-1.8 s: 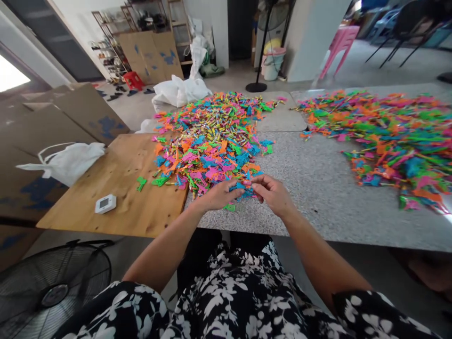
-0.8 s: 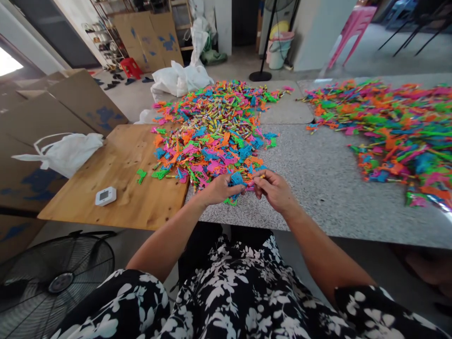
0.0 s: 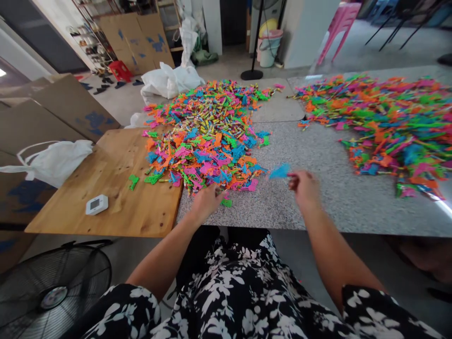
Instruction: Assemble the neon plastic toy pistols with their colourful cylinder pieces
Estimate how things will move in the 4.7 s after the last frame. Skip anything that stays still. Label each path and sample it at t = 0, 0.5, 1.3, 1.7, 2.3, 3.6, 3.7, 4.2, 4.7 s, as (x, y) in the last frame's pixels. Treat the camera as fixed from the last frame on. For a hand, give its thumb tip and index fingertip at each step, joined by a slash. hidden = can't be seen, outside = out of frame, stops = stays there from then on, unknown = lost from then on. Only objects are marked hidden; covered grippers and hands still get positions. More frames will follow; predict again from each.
blue toy pistol: (280, 172) (325, 151) stops
colourful cylinder piece: (307, 164) (337, 156) stops
green toy pistol: (226, 202) (228, 197) (228, 177) (229, 177) (236, 182) (328, 170) stops
colourful cylinder piece: hidden hidden (229, 189) (229, 191) (237, 192) (318, 172) stops
orange toy pistol: hidden hidden hidden hidden hidden hidden (229, 187) (191, 186) (207, 181)
left hand: (229, 195)/(224, 195) (227, 200)/(222, 199) (229, 177)/(229, 180) (230, 178)/(235, 182) (237, 183)/(236, 188) (223, 185)/(221, 177) (228, 190)/(225, 184) (202, 191)/(200, 189) (215, 186)/(211, 192)
right hand: (292, 171)/(292, 175) (256, 177)/(252, 175) (232, 191)/(232, 192) (234, 189)/(234, 192) (239, 185)/(239, 188) (246, 186)/(249, 189) (236, 192)/(239, 194) (220, 195)/(220, 195) (224, 186)/(226, 184)

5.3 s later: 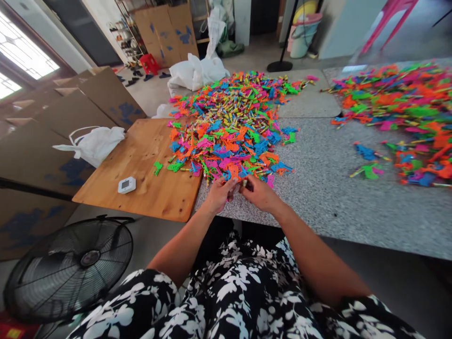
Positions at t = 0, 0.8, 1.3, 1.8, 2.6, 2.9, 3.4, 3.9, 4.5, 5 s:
orange toy pistol: (234, 172) (236, 177) (243, 184) (247, 187) (369, 163) stops
colourful cylinder piece: (244, 183) (248, 186) (253, 190) (257, 195) hidden hidden hidden hidden hidden hidden
orange toy pistol: hidden hidden hidden hidden hidden hidden (245, 182) (245, 176) (248, 174) (250, 175)
colourful cylinder piece: hidden hidden hidden hidden hidden hidden (268, 168) (255, 183) stops
left hand: (240, 178)/(231, 186) (240, 185)/(229, 190) (247, 189)/(237, 193) (252, 194)/(240, 197) (254, 197)/(254, 185) (249, 192)/(247, 188) (244, 179)/(242, 173) (248, 177)/(243, 175) (252, 175)/(244, 174) (253, 177)/(246, 178)
right hand: (239, 188)/(241, 187) (246, 189)/(240, 186) (248, 194)/(247, 191) (252, 198)/(251, 196) (277, 174)/(274, 172) (266, 175)/(264, 170) (264, 175)/(264, 175) (254, 184)/(255, 182) (258, 182)/(259, 181) (255, 186)/(258, 185)

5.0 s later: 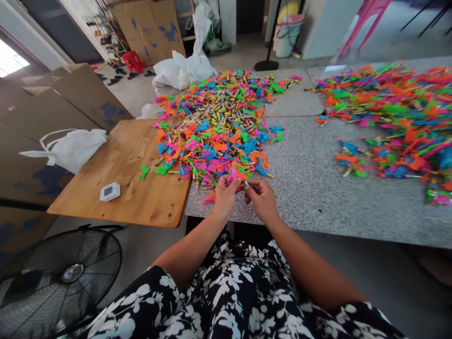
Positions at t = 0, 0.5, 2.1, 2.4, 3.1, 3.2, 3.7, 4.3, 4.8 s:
orange toy pistol: (237, 176) (336, 155) stops
pink toy pistol: hidden (257, 187) (262, 193) (257, 186) (257, 171) (257, 169) (258, 173) (261, 184) (327, 166)
left hand: (242, 177)/(235, 179) (241, 176)/(241, 166) (257, 192)/(257, 183) (256, 191)/(257, 185) (259, 176)/(255, 186) (260, 176)/(253, 188) (259, 180)/(247, 191) (263, 191)/(251, 202) (246, 183)/(244, 178)
right hand: (243, 186)/(247, 185) (273, 160)/(271, 159) (273, 182)/(272, 185) (274, 178)/(272, 180) (264, 181)/(264, 179) (265, 182)/(264, 180) (264, 184)/(263, 183) (264, 191)/(266, 189) (274, 176)/(272, 174)

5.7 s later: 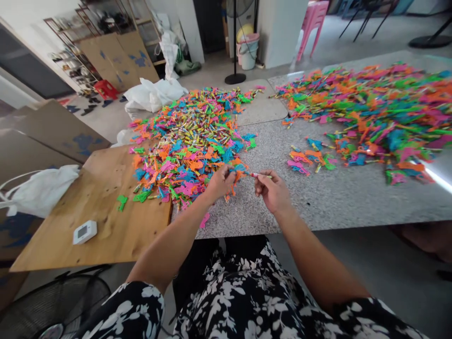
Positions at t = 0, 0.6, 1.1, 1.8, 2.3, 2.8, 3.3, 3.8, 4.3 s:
blue toy pistol: (232, 171) (234, 183) (232, 191) (271, 154) stops
colourful cylinder piece: (260, 176) (244, 179) (242, 192) hidden hidden hidden hidden hidden hidden
blue toy pistol: hidden (240, 193) (240, 193) (232, 199) (224, 185) (225, 187) hidden hidden hidden
colourful cylinder piece: hidden hidden hidden (253, 174) (240, 192) (237, 194) hidden hidden hidden
orange toy pistol: hidden hidden hidden (236, 164) (236, 164) (236, 164) (238, 163) (236, 174) (206, 178)
left hand: (233, 172)/(235, 172) (240, 188)/(233, 194) (239, 195)/(234, 198) (235, 205)/(229, 205) (233, 187)/(226, 185) (231, 187)/(226, 186) (232, 169)/(235, 169) (238, 174)/(235, 175) (213, 177)/(211, 179)
right hand: (257, 175)/(259, 175) (242, 178)/(243, 178) (242, 195)/(238, 192) (249, 177)/(250, 178) (239, 194)/(238, 191) (237, 199)/(233, 192) (257, 159)/(256, 158) (234, 187)/(233, 189) (228, 175)/(231, 173)

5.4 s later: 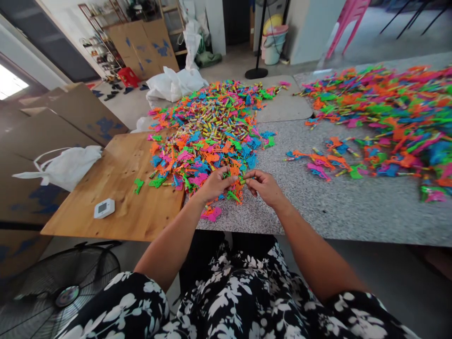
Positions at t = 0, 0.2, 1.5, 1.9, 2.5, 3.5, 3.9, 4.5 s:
orange toy pistol: (233, 173) (235, 174) (332, 145) hidden hidden hidden hidden hidden
colourful cylinder piece: (244, 180) (246, 179) (325, 159) hidden hidden hidden hidden hidden
blue toy pistol: hidden hidden hidden hidden (228, 164) (245, 177) (325, 150) hidden
left hand: (240, 178)/(237, 176) (243, 180)/(238, 179) (237, 165)/(237, 160) (238, 163)/(239, 163) (237, 167)/(232, 171) (255, 186)/(252, 190) (236, 172)/(234, 169) (239, 157)/(235, 158)
right hand: (245, 181)/(244, 180) (246, 181)/(246, 180) (310, 162)/(305, 163) (243, 176)/(244, 175) (243, 172)/(244, 175) (250, 173)/(250, 175) (305, 157)/(301, 160) (244, 170)/(246, 169)

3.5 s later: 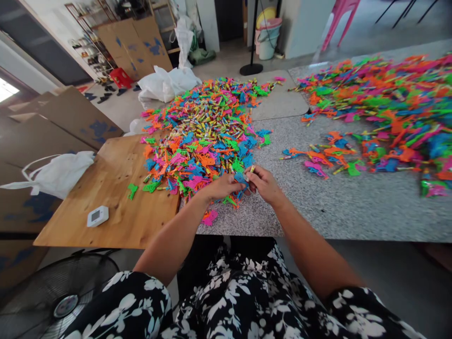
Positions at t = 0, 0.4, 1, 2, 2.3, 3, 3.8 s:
blue toy pistol: (241, 179) (322, 147) hidden hidden hidden hidden hidden
green toy pistol: hidden hidden (232, 154) (231, 161) (231, 162) (232, 162) (308, 151)
left hand: (251, 188)/(248, 192) (232, 173)/(230, 170) (235, 157)/(230, 159) (232, 157)/(230, 164) (233, 159)/(231, 167) (230, 161)/(230, 169) (236, 195)/(230, 186)
right hand: (245, 174)/(245, 177) (301, 155)/(298, 158) (240, 171)/(242, 169) (236, 171)/(240, 170) (239, 171)/(242, 171) (239, 167)/(240, 169) (242, 173)/(241, 175)

